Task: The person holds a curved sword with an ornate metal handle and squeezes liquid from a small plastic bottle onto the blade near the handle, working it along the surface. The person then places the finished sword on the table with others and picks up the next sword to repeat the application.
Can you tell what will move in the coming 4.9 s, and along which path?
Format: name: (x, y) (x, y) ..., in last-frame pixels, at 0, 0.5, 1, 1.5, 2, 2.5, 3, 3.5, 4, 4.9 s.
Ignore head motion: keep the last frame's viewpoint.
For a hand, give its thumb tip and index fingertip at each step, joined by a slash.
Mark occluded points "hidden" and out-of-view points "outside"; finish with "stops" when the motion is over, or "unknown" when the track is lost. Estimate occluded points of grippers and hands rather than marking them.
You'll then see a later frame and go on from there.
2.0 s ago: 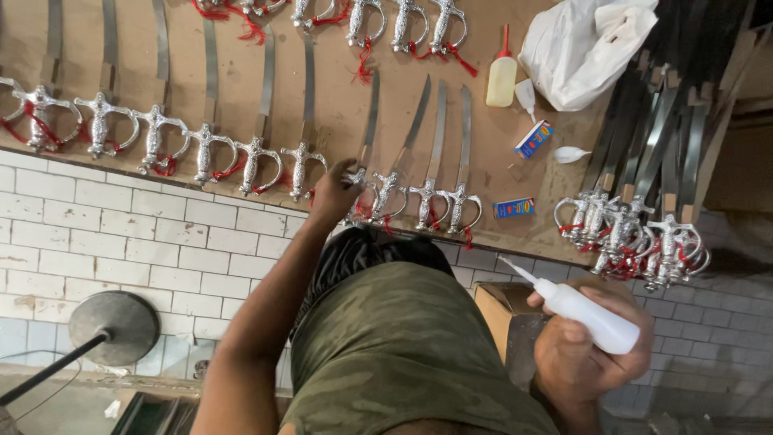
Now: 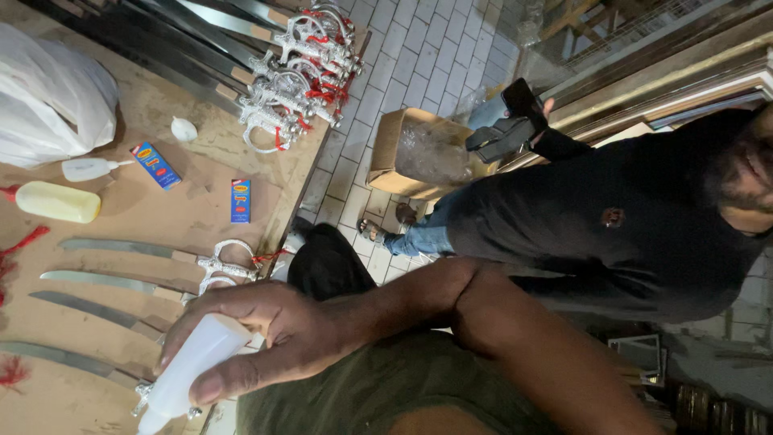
white plastic squeeze bottle: (193, 366) (178, 378) (186, 391) outside outside outside outside outside outside outside
right hand: (215, 395)/(199, 366) (205, 401)/(187, 372) (212, 402)/(192, 373) outside/(190, 423) outside outside outside outside outside outside

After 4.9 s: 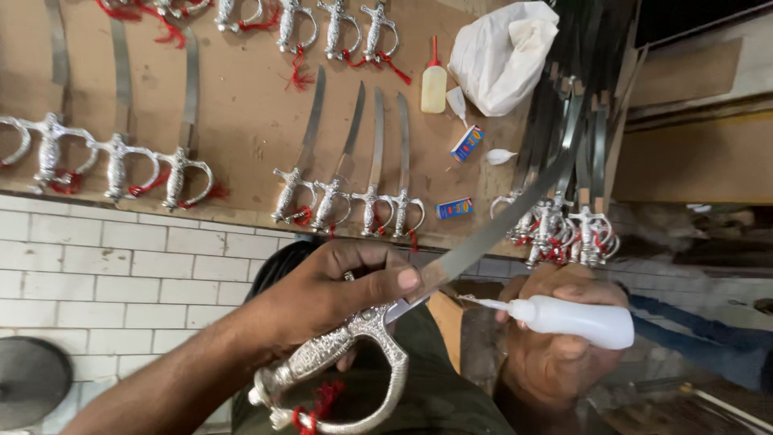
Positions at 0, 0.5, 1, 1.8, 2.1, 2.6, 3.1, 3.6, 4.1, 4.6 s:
white plastic squeeze bottle: (570, 320) (542, 342) (583, 351) (500, 382) (538, 347) (552, 320) (543, 314) (533, 321) (523, 337) (517, 345)
curved sword with ornate silver handle: (444, 269) (464, 282) (459, 259) (449, 247) (341, 162) (251, 148) stops
curved sword with ornate silver handle: (187, 122) (187, 122) (187, 122) (187, 122) (187, 122) (173, 128) (179, 134) (301, 193) (390, 248) (422, 259)
left hand: (410, 276)/(411, 300) (433, 294)/(430, 313) (426, 282)/(429, 298) (420, 347)/(437, 279) (326, 226)/(322, 185) (219, 167)/(193, 146) (200, 173)/(183, 147) (305, 278)/(306, 232) (349, 326)/(362, 295) (371, 334)/(378, 308)
right hand: (566, 354)/(561, 297) (528, 356)/(536, 313) (567, 364)/(590, 319) (460, 381)/(505, 362) (520, 359)/(543, 326) (558, 306)/(537, 299) (534, 333)/(540, 305) (533, 350)/(535, 293) (508, 357)/(521, 305) (495, 374)/(513, 312)

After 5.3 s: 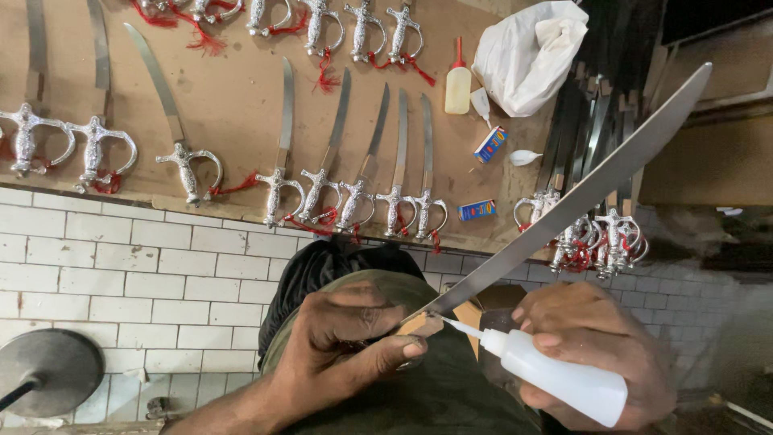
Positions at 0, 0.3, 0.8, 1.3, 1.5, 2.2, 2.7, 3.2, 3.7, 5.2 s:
white plastic squeeze bottle: (556, 375) (589, 364) (620, 368) (613, 385) (633, 381) (535, 415) (617, 396) (597, 374) (602, 380) (598, 293)
curved sword with ornate silver handle: (473, 283) (451, 269) (493, 311) (502, 322) (499, 319) (480, 275) (475, 258) (507, 307) (514, 320) (257, 156)
curved sword with ornate silver handle: (174, 117) (174, 117) (174, 117) (174, 117) (174, 117) (174, 117) (174, 117) (174, 117) (174, 117) (197, 130)
left hand: (414, 355)/(427, 319) (403, 335)/(418, 321) (448, 321)/(444, 351) (463, 335)/(467, 357) (458, 330)/(465, 351) (448, 376)/(472, 309) (440, 345)/(449, 281) (438, 339)/(436, 323) (434, 357)/(441, 336) (225, 156)/(210, 134)
right hand: (527, 395)/(552, 338) (559, 377)/(577, 329) (611, 400)/(611, 343) (597, 405)/(609, 348) (607, 395)/(637, 343) (489, 414)/(541, 391) (603, 418)/(627, 368) (584, 402)/(603, 345) (571, 390)/(600, 347) (604, 311)/(588, 288)

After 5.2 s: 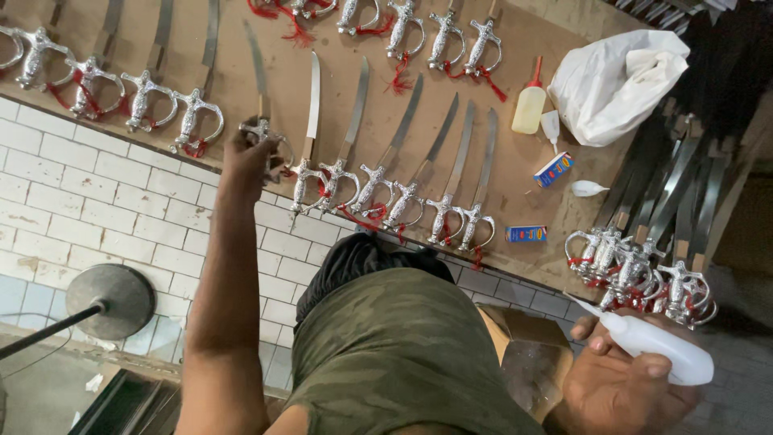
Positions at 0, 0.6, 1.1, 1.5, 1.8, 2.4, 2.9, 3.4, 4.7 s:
white plastic squeeze bottle: (655, 347) (683, 377) outside outside outside outside outside outside (712, 397)
curved sword with ornate silver handle: (263, 103) (544, 244) (670, 322) (639, 318) (616, 328) (611, 347) (635, 371) (629, 329) (591, 309)
left hand: (284, 133)/(275, 110) (449, 316)/(463, 266) (484, 357)/(500, 326) (475, 357)/(492, 329) (462, 356)/(479, 330) (472, 353)/(496, 312) (481, 367)/(521, 324) (483, 349)/(511, 291) (512, 302)/(517, 320)
right hand: (658, 368)/(642, 338) (690, 417)/(681, 357) (651, 432)/(680, 403) outside/(643, 407) outside/(640, 417) outside/(674, 406) outside/(648, 403) outside/(755, 418) outside/(701, 369)

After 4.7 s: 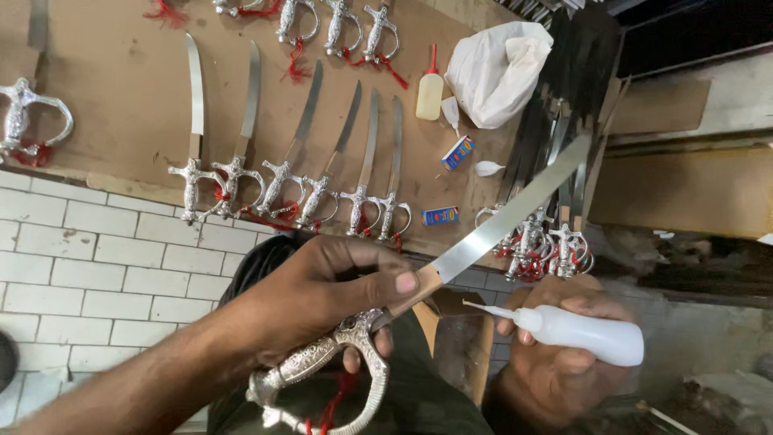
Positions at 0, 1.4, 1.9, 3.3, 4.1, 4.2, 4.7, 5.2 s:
white plastic squeeze bottle: (580, 334) (579, 373) (476, 388) (534, 317) (546, 313) (518, 324) (229, 324) outside
curved sword with ornate silver handle: (442, 269) (452, 258) (415, 239) (137, 131) (132, 121) stops
curved sword with ornate silver handle: (34, 50) (34, 50) (34, 50) (34, 50) (6, 47) outside outside hidden
left hand: (411, 280)/(421, 297) (414, 271)/(432, 285) (391, 353)/(417, 267) (153, 156)/(128, 124) (36, 106)/outside (28, 103)/outside outside outside
right hand: (577, 370)/(571, 311) (553, 380)/(587, 336) (438, 394)/(488, 370) (540, 307)/(510, 304) (543, 321)/(518, 301) (523, 338)/(514, 314) (211, 357)/(241, 311) outside

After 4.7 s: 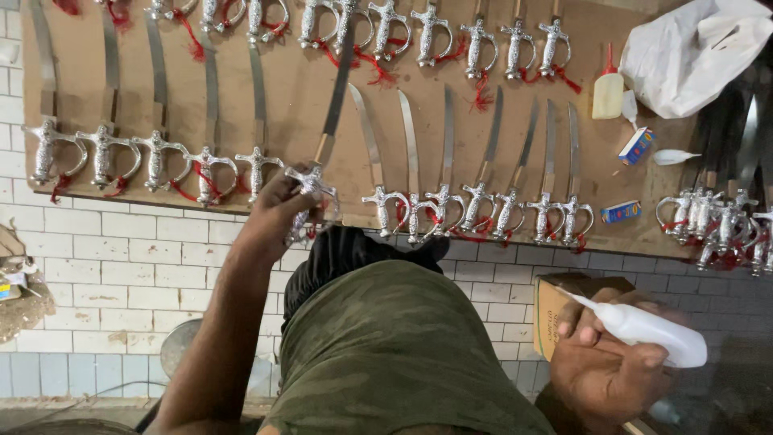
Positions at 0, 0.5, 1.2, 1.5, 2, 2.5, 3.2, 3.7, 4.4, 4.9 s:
white plastic squeeze bottle: (647, 334) (593, 388) outside outside (575, 390) (546, 418) (551, 421) (594, 395) (583, 402) (601, 421)
curved sword with ornate silver handle: (327, 135) (288, 281) (270, 326) (280, 310) (138, 261) hidden hidden (274, 304) (274, 307) (296, 347)
left hand: (321, 191)/(321, 160) (352, 337)/(375, 284) (357, 372)/(380, 336) (360, 369)/(381, 337) (347, 322)/(359, 262) (333, 357)/(341, 306) (336, 365)/(347, 313) (385, 345)/(406, 291) (381, 328)/(410, 303) (403, 308)/(420, 347)
right hand: (659, 360)/(641, 322) (602, 431)/(604, 346) (494, 433)/(539, 397) (470, 432)/(505, 397) (561, 432)/(584, 363) (528, 429)/(565, 375) (511, 399)/(558, 376) outside/(607, 369) (575, 426)/(602, 363) outside/(598, 378)

